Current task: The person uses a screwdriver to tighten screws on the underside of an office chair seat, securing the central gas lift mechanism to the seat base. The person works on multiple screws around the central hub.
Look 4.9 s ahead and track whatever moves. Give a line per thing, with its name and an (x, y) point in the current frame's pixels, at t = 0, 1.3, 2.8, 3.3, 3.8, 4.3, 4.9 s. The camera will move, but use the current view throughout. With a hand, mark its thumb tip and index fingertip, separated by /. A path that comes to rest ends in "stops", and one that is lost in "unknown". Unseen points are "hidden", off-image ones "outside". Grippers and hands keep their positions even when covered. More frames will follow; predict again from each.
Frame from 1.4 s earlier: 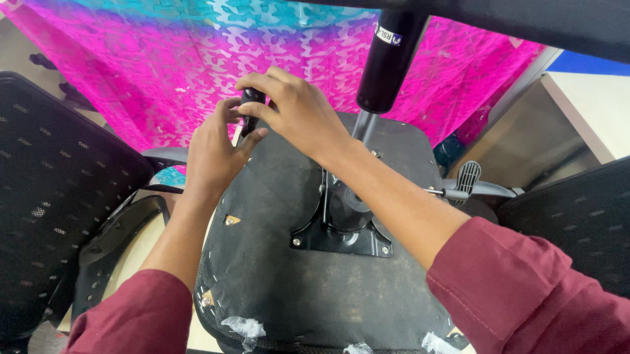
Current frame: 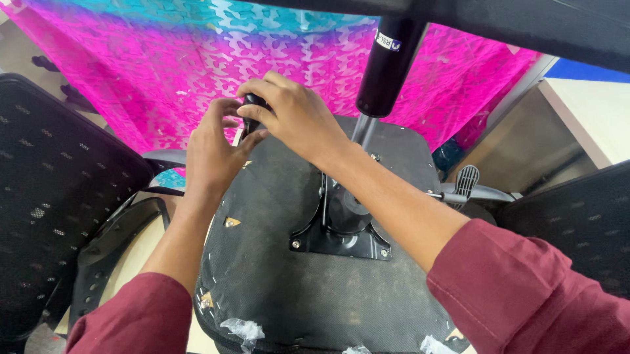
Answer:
left hand: (263, 136)/(236, 110) (259, 130)/(246, 106) (261, 136)/(250, 109) (262, 131)/(244, 105) (262, 136)/(242, 114) (261, 136)/(248, 120) (260, 133)/(244, 116)
right hand: (243, 112)/(244, 91) (245, 107)/(236, 74) (251, 116)/(268, 98) (245, 121)/(248, 83) (248, 119)/(261, 99) (246, 118)/(258, 96) (248, 112)/(254, 91)

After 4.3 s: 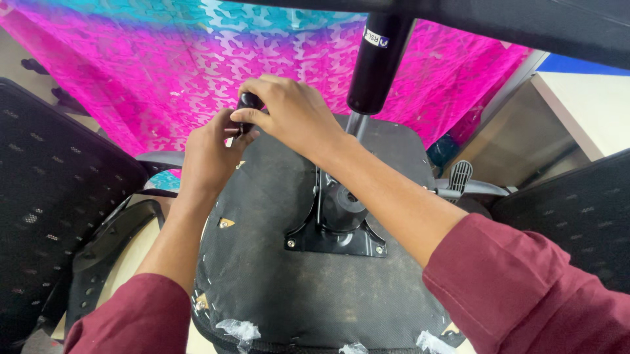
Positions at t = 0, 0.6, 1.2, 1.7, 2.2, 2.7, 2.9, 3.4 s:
black electric screwdriver: (246, 116) (244, 113) (270, 115) (364, 242) (364, 266) (362, 255) stops
left hand: (255, 134)/(241, 118) (254, 131)/(237, 114) (266, 137)/(255, 116) (348, 261)/(345, 237) (356, 275)/(356, 257) (349, 242)/(333, 208) (347, 236)/(328, 187) (343, 240)/(328, 193)
right hand: (239, 116)/(251, 94) (241, 110)/(246, 88) (279, 113)/(289, 93) (374, 260)/(368, 234) (376, 281)/(380, 258) (396, 247)/(418, 204) (383, 242)/(412, 188) (386, 237)/(408, 187)

